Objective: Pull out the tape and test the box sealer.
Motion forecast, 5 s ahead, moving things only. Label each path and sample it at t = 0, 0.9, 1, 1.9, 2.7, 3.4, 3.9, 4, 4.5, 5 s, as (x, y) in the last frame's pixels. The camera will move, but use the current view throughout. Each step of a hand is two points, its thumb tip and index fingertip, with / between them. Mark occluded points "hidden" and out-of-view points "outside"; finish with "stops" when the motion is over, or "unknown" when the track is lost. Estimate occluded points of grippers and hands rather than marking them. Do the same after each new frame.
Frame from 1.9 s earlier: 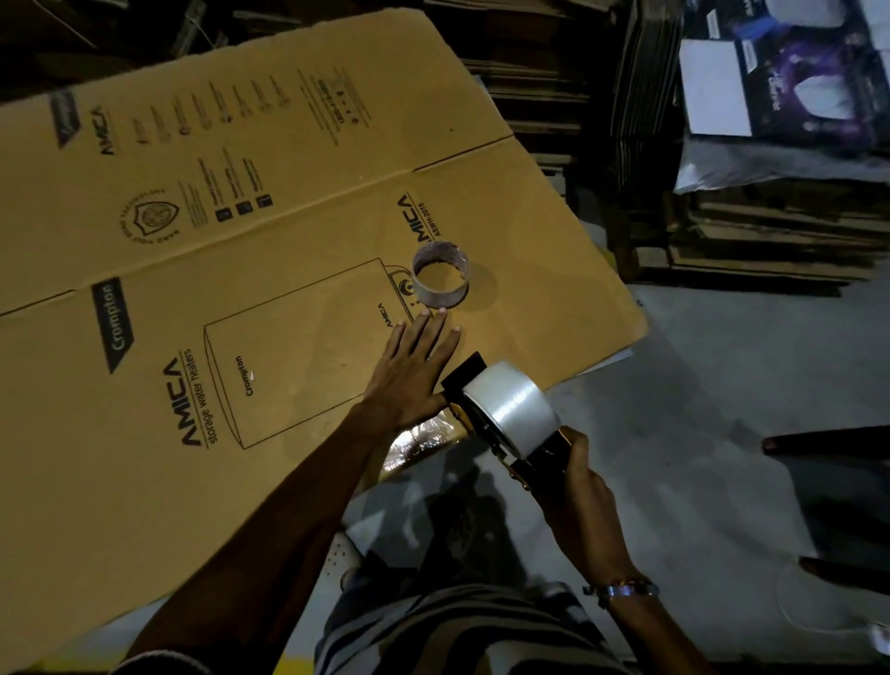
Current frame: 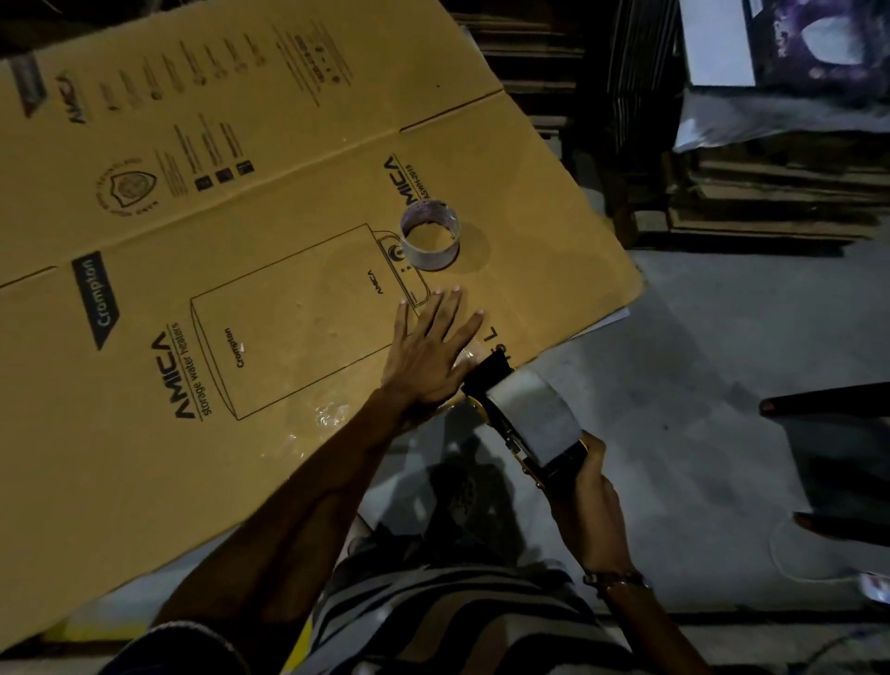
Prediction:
yellow and black tape dispenser with clear tape roll: (528, 425) (594, 460) (602, 464) (414, 395) (252, 401) (323, 325) (372, 296) (379, 292) (382, 289) (343, 272)
left hand: (477, 352)/(477, 306) (485, 359)/(481, 305) (480, 364)/(478, 312) (386, 425)/(379, 349) (205, 397)/(213, 356) (282, 348)/(297, 316) (334, 314)/(320, 306) (327, 313)/(317, 287) (303, 334)/(313, 330) (282, 314)/(280, 313)

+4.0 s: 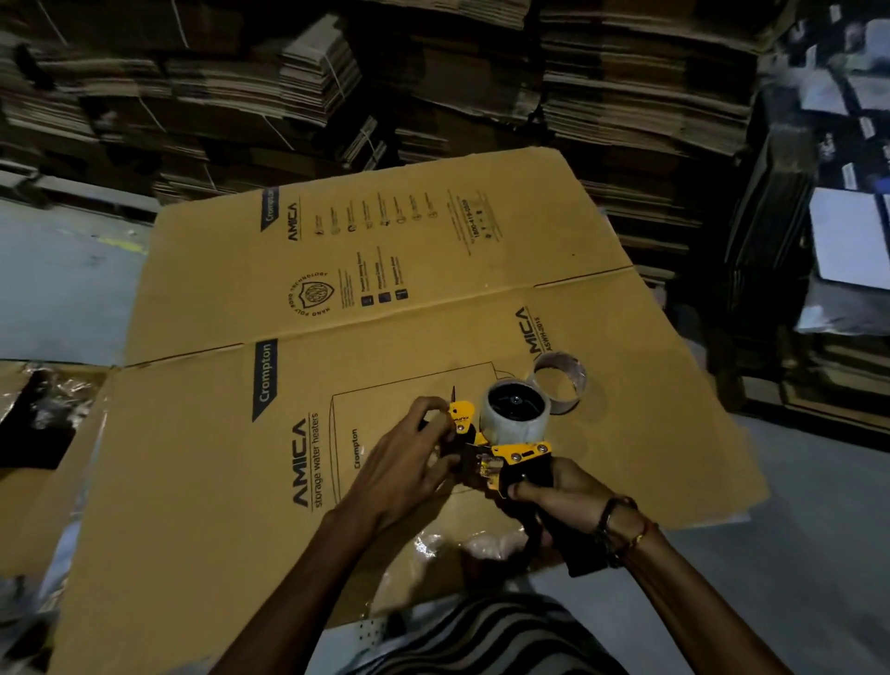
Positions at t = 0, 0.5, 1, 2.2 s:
yellow and black tape dispenser with clear tape roll: (505, 445) (508, 443) (478, 420) (417, 348)
left hand: (456, 454)/(453, 428) (426, 463)/(437, 464) (415, 441)/(413, 441) (370, 367)/(354, 361)
right hand: (509, 488)/(505, 485) (522, 485)/(518, 481) (504, 463)/(502, 445) (444, 375)/(444, 358)

